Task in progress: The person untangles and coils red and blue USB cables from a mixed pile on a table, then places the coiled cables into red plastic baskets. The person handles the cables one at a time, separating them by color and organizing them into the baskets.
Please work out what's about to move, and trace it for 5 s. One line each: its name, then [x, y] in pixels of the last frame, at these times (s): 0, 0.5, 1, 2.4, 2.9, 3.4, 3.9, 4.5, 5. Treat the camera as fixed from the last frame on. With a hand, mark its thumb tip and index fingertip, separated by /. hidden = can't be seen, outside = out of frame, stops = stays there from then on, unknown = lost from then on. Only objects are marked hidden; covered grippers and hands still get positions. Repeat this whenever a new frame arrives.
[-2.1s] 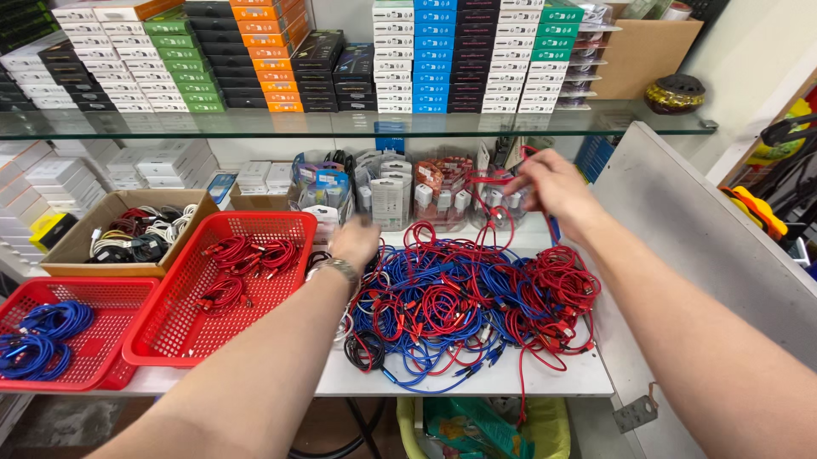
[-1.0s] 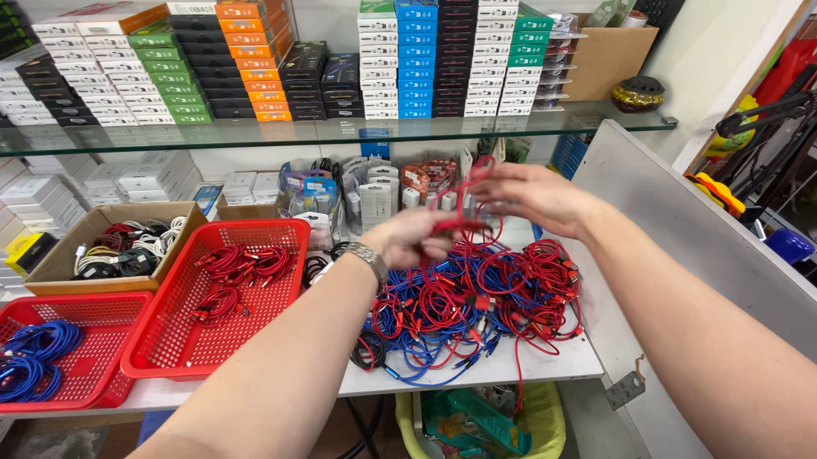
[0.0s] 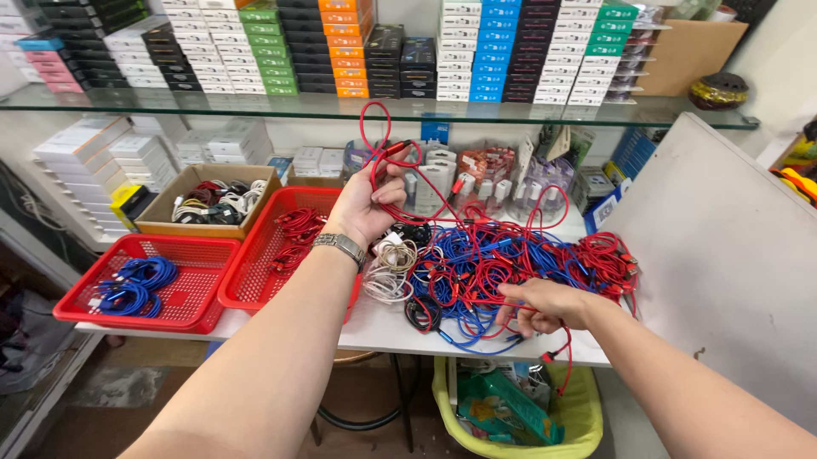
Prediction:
red USB cable: [398, 176] [375, 207] [414, 243] [418, 326] [379, 290] [414, 325] [423, 293] [472, 302] [432, 298]
left hand: [384, 156]/[407, 149] [359, 179]/[377, 170] [420, 230]/[430, 238] [392, 296]/[397, 309] [336, 258]/[344, 261] [417, 299]/[421, 329] [399, 212]/[427, 209] [452, 304]/[463, 332] [410, 237]/[448, 236]
right hand: [501, 288]/[504, 321] [519, 327]/[523, 352] [550, 357]/[542, 349] [448, 300]/[438, 302] [492, 307]/[480, 338] [481, 278]/[468, 285] [437, 366]/[423, 384] [542, 238]/[528, 252] [453, 396]/[428, 420]

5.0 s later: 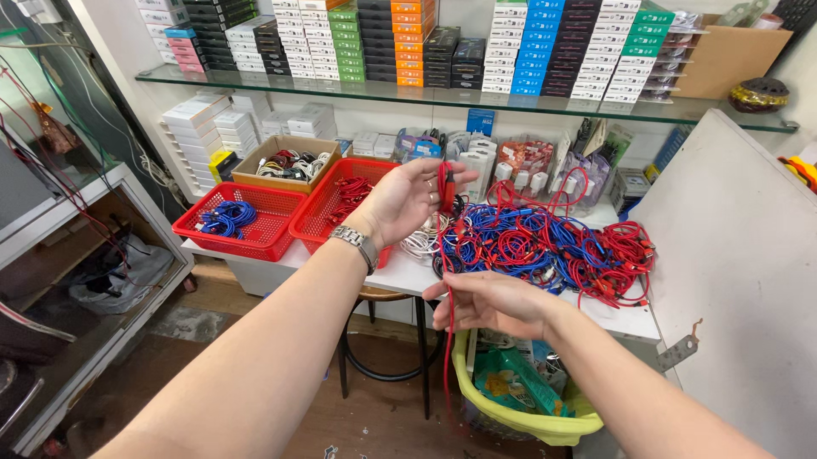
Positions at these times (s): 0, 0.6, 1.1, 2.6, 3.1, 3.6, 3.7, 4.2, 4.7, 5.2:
red USB cable: [446, 204] [473, 218] [464, 220] [458, 207] [493, 233] [479, 239] [482, 248] [499, 265] [504, 253] [501, 243]
left hand: [433, 157]/[462, 163] [462, 186]/[479, 206] [459, 204]/[469, 228] [473, 198]/[472, 210] [483, 192]/[484, 210] [481, 213]/[487, 235] [494, 222]/[493, 246] [506, 237]/[508, 246] [492, 253]/[491, 264] [495, 235]/[492, 247]
right hand: [454, 276]/[434, 297] [533, 216]/[526, 222] [504, 208]/[492, 225] [468, 274]/[448, 279] [532, 235]/[517, 239] [494, 237]/[491, 243] [504, 231]/[503, 235] [514, 233]/[512, 240] [525, 245]/[530, 238] [506, 242]/[513, 229]

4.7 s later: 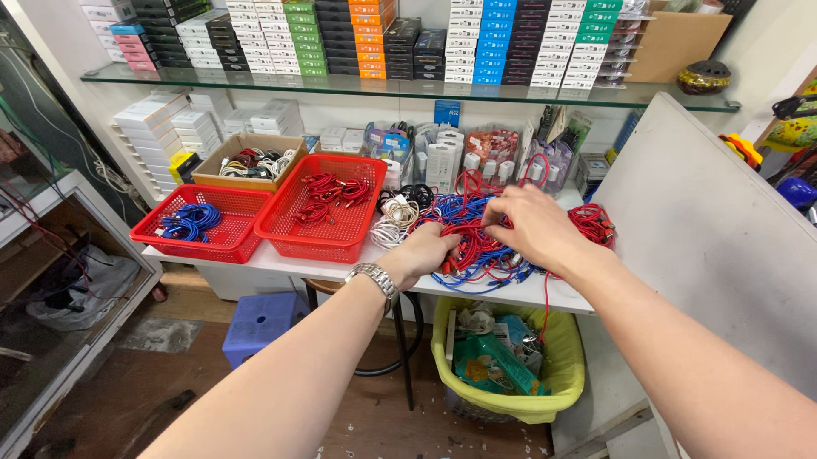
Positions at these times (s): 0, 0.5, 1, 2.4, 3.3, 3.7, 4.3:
red USB cable: [465, 237] [460, 228] [438, 207] [384, 172] [308, 181] [321, 171] [314, 196]
left hand: [459, 238]/[459, 249] [461, 220]/[458, 232] [433, 197]/[435, 208] [374, 179]/[367, 179] [303, 199]/[307, 200] [319, 179]/[317, 180] [421, 145]/[420, 150]
right hand: [489, 229]/[494, 222] [470, 226]/[476, 214] [464, 213]/[447, 211] [394, 174]/[395, 167] [318, 191]/[326, 190] [330, 182]/[336, 184] [436, 143]/[435, 146]

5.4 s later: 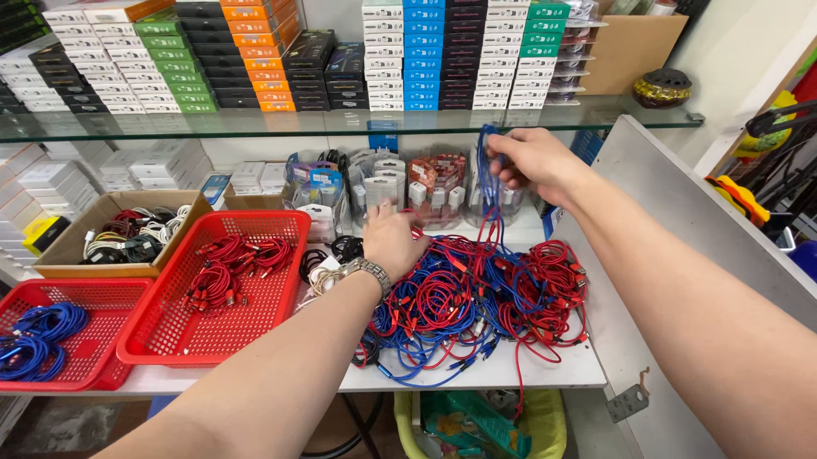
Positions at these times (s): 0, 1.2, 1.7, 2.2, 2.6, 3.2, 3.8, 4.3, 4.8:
blue USB cable: [489, 179] [427, 181] [480, 177] [419, 183] [358, 174] [381, 162] [408, 134] [407, 242] [392, 275]
left hand: [423, 240]/[420, 222] [386, 142]/[402, 141] [456, 189]/[452, 174] [403, 159]/[432, 175] [339, 144]/[355, 154] [331, 139]/[366, 141] [360, 174]/[371, 176] [357, 197]/[380, 194] [376, 264]/[380, 216]
right hand: [491, 140]/[490, 157] [497, 237]/[504, 238] [481, 137]/[469, 143] [477, 237]/[464, 226] [455, 199]/[455, 208] [449, 262]/[451, 256] [469, 133]/[456, 151] [451, 246]/[426, 277] [397, 274]/[388, 278]

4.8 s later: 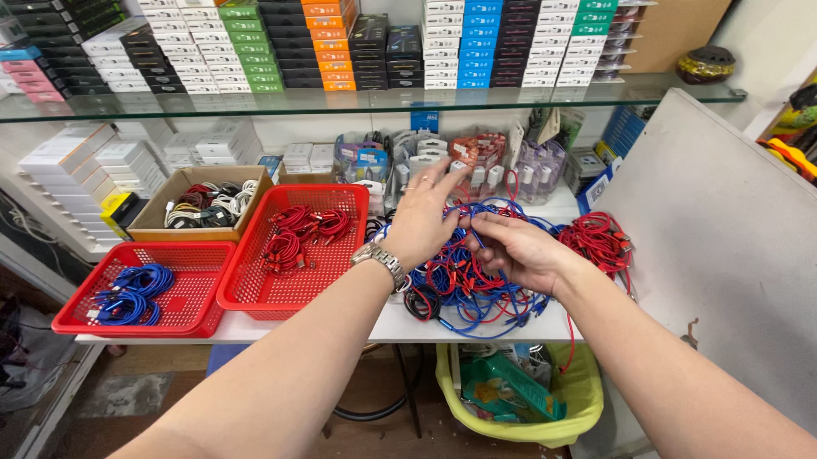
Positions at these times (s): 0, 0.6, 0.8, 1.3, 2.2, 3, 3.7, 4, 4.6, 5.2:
blue USB cable: [470, 223] [545, 229] [577, 192] [537, 253] [541, 211] [478, 187] [469, 190] [456, 170] [459, 134] [445, 221]
left hand: [453, 215]/[458, 172] [511, 209]/[505, 212] [497, 208]/[493, 212] [496, 227]/[505, 223] [504, 190]/[502, 183] [477, 162]/[469, 178] [462, 178]/[464, 198] [439, 178]/[444, 204] [420, 98]/[441, 100] [437, 225]/[436, 239]
right hand: [476, 221]/[466, 226] [534, 263]/[531, 271] [598, 231]/[593, 236] [555, 286]/[533, 301] [548, 231]/[539, 223] [516, 166]/[502, 172] [487, 199]/[481, 188] [499, 147]/[490, 161] [519, 188]/[508, 191] [486, 211]/[479, 221]

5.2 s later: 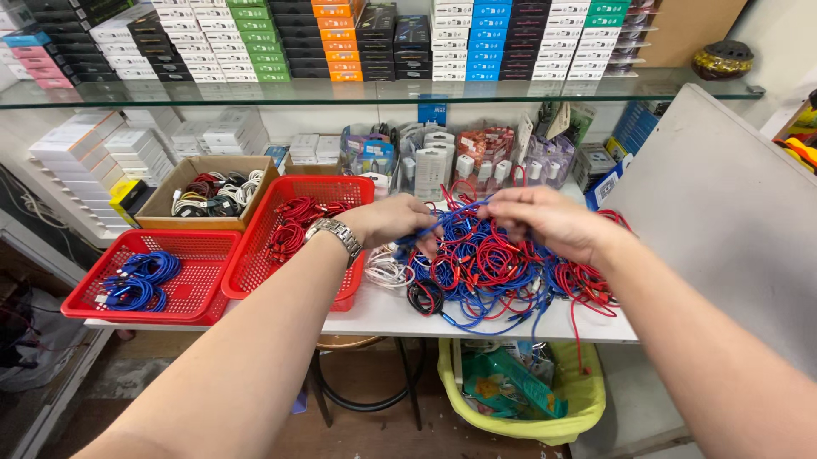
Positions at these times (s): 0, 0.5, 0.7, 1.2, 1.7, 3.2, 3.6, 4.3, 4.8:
blue USB cable: [447, 217] [426, 185] [396, 193] [420, 194] [385, 220] [410, 199] [435, 202] [432, 196] [442, 211]
left hand: [438, 221]/[438, 235] [409, 141]/[432, 143] [398, 148]/[415, 148] [410, 153]/[426, 167] [397, 190]/[394, 210] [417, 183]/[415, 196] [430, 165]/[433, 192] [426, 164]/[430, 184] [444, 177]/[448, 196]
right hand: [489, 208]/[481, 218] [438, 237]/[423, 250] [402, 272]/[385, 283] [455, 175]/[448, 182] [418, 207]/[412, 220] [418, 243]/[399, 256] [471, 183]/[464, 190] [476, 166]/[451, 177] [473, 183]/[468, 188]

